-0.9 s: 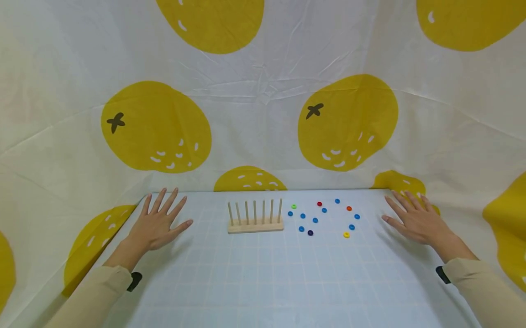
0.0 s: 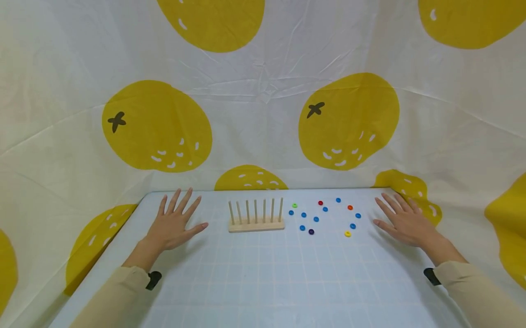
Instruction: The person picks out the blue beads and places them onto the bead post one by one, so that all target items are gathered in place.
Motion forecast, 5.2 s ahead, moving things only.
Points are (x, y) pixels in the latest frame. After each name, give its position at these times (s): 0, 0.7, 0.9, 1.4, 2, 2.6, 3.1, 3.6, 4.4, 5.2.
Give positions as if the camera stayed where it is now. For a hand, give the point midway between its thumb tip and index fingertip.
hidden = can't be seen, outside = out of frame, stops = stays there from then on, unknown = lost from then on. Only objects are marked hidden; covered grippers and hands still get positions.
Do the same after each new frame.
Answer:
blue bead: (358, 215) (358, 215) (358, 215) (358, 215) (358, 215) (357, 218) (354, 217) (345, 211) (318, 208) (300, 207)
left hand: (200, 213) (217, 217) (221, 217) (229, 219) (235, 226) stops
right hand: (377, 212) (366, 217) (363, 217) (361, 216) (360, 219) (358, 220) (355, 220) (345, 215) (318, 211) (300, 211)

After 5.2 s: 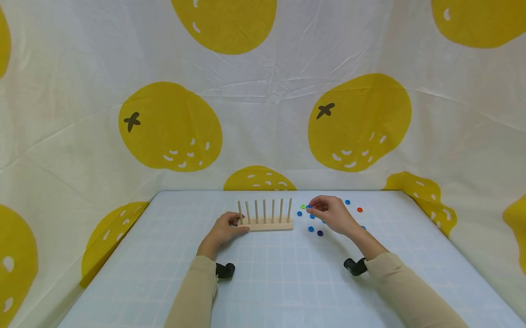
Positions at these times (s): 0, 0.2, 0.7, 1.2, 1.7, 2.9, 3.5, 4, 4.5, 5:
blue bead: (309, 207) (304, 207) (292, 206) (281, 205) (268, 202) (244, 197) (239, 200) (239, 204) stops
right hand: (308, 211) (303, 211) (291, 211) (279, 209) (267, 207) (241, 200) (236, 203) stops

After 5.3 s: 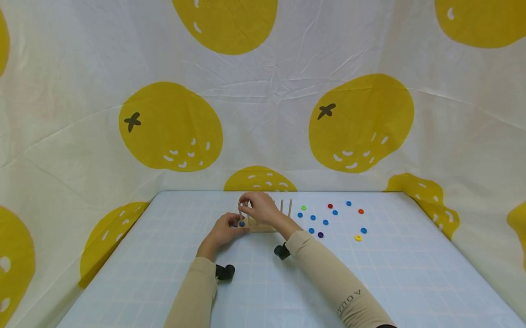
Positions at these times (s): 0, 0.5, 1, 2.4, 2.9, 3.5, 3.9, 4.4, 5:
right hand: (237, 207) (238, 206) (251, 201) (324, 205) (347, 210) (361, 220) (366, 228) (366, 233) (366, 233)

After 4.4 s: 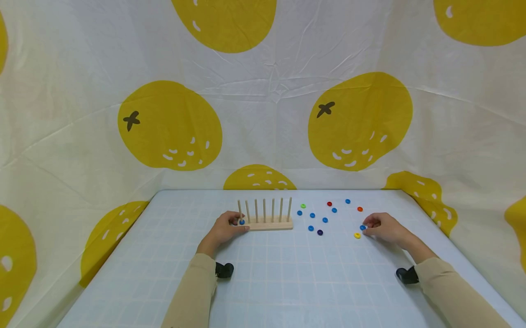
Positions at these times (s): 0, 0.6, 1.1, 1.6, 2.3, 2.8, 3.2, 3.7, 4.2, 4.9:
blue bead: (362, 228) (362, 227) (357, 219) (342, 213) (316, 210) (304, 207) (292, 205) (274, 199) (255, 197) (243, 196)
right hand: (365, 231) (365, 230) (358, 223) (342, 217) (315, 214) (302, 211) (291, 209) (272, 204) (252, 201) (239, 200)

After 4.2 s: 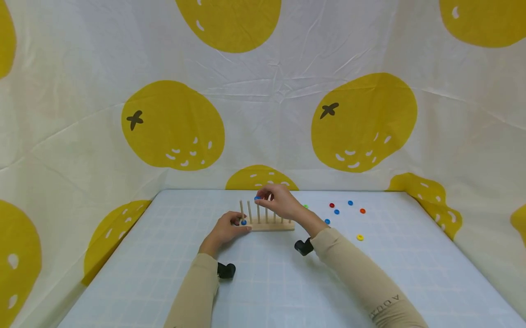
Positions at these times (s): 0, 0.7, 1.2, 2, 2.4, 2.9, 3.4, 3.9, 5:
blue bead: (257, 198) (245, 197) (241, 200) (241, 203) (243, 221) stops
right hand: (255, 202) (242, 200) (238, 203) (239, 206) (239, 206) (239, 206) (252, 198) (286, 195) (346, 196)

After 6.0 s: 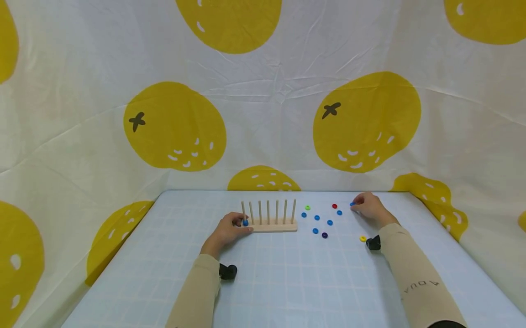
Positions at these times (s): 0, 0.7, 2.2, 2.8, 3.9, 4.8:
blue bead: (353, 204) (354, 198) (326, 201) (309, 201) (269, 198) (246, 198)
right hand: (354, 207) (355, 202) (324, 204) (308, 205) (268, 203) (243, 202)

